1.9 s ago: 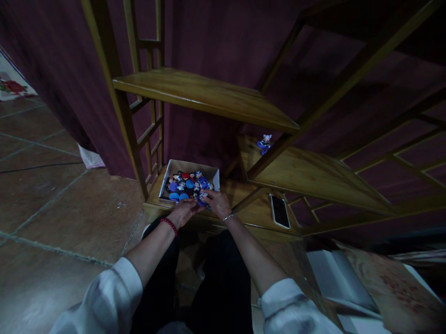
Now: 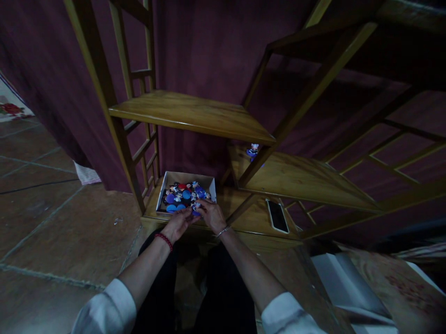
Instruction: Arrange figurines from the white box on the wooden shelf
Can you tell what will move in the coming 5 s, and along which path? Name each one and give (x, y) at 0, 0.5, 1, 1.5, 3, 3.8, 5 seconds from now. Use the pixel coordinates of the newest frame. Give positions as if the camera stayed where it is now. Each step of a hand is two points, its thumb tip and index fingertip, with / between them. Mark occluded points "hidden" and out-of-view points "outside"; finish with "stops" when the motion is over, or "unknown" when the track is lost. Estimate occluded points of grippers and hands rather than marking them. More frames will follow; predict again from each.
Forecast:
small white figurine with purple base: (197, 209) (198, 212) (201, 215) (208, 213) (244, 215) (258, 214) (295, 200)
left hand: (192, 210)/(192, 211) (194, 212)/(194, 213) (198, 215)/(198, 216) (203, 215)/(204, 214) (238, 212)/(242, 214) unknown
right hand: (198, 209)/(193, 202) (200, 212)/(196, 206) (201, 216)/(198, 210) (209, 215)/(205, 211) (252, 216)/(245, 207) (264, 216)/(256, 208) (304, 209)/(291, 195)

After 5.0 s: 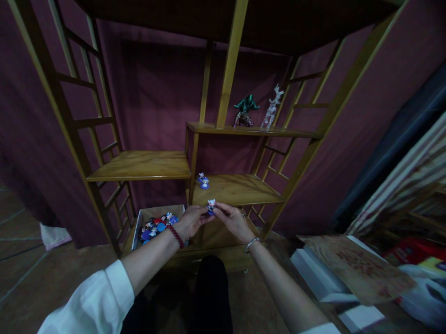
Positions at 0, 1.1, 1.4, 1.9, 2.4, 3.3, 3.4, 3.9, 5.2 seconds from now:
small white figurine with purple base: (211, 207) (224, 191) (225, 189) (224, 185) (225, 183) (216, 176) (216, 176) (214, 175) (212, 176)
left hand: (210, 209)/(210, 208) (222, 193)/(221, 191) (223, 192)/(222, 189) (223, 191)/(225, 186) (226, 189)/(228, 184) (223, 180)/(223, 178) (222, 180)/(223, 178) (220, 179)/(218, 177) (220, 179)/(218, 178)
right hand: (214, 211)/(211, 204) (224, 197)/(221, 189) (225, 195)/(222, 189) (224, 192)/(222, 186) (224, 188)/(222, 184) (219, 181)/(215, 178) stops

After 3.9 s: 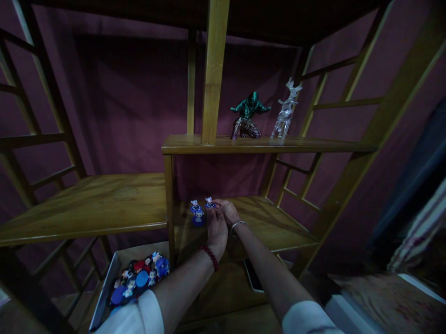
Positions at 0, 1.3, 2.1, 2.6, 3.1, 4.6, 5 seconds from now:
right hand: (213, 209)/(209, 204) (213, 209)/(207, 205) (212, 205)/(207, 203) (212, 203)/(206, 204) (215, 207)/(209, 204) (208, 262)/(201, 258) (187, 291)/(179, 284)

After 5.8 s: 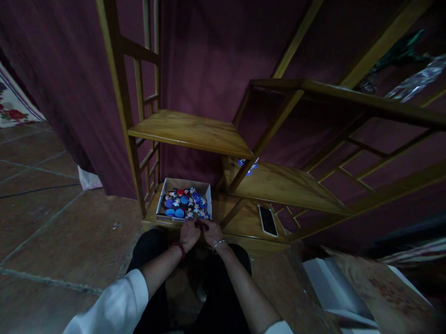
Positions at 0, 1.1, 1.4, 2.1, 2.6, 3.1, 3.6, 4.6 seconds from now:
left hand: (196, 226)/(200, 223) (186, 220)/(189, 221) (186, 220)/(191, 218) unknown
right hand: (203, 225)/(197, 223) (206, 215)/(200, 215) (205, 215)/(201, 212) (202, 213)/(198, 205) (198, 211)/(195, 202) (203, 212)/(201, 212) (203, 214)/(200, 216) (204, 209)/(200, 206)

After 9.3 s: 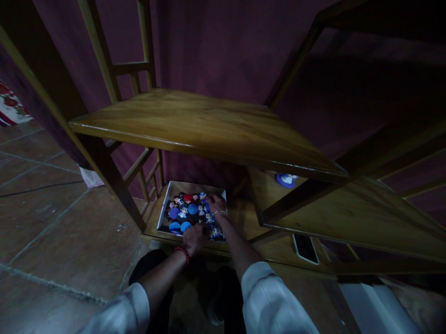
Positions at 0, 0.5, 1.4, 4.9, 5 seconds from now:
left hand: (208, 231)/(208, 231) (208, 230)/(208, 230) (202, 219)/(200, 213) (195, 219)/(196, 222) (194, 218)/(195, 221)

